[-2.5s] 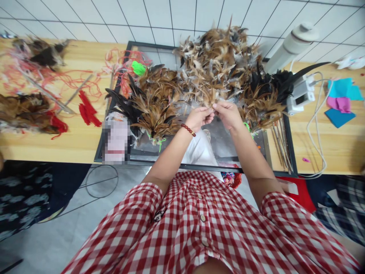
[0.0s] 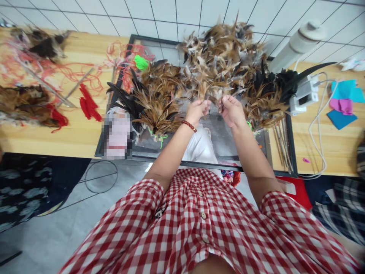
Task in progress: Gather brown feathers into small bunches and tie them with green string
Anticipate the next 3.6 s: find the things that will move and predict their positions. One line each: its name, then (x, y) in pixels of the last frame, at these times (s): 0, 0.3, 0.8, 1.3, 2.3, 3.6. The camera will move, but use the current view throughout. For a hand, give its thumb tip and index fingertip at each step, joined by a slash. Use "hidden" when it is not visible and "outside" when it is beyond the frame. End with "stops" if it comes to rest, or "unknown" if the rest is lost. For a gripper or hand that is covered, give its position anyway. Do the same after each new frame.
single brown feather: (219, 96) (220, 97) (216, 98) (218, 96) (205, 102) (207, 103)
left hand: (207, 101)/(209, 102) (215, 106)/(216, 107) (211, 103)/(213, 105) (213, 105)/(213, 107) (197, 92)/(198, 94) (205, 98)/(204, 102)
right hand: (224, 95)/(222, 102) (224, 93)/(219, 99) (220, 96)/(218, 99) (215, 101)/(218, 106) (208, 102)/(204, 103) (211, 104)/(208, 106)

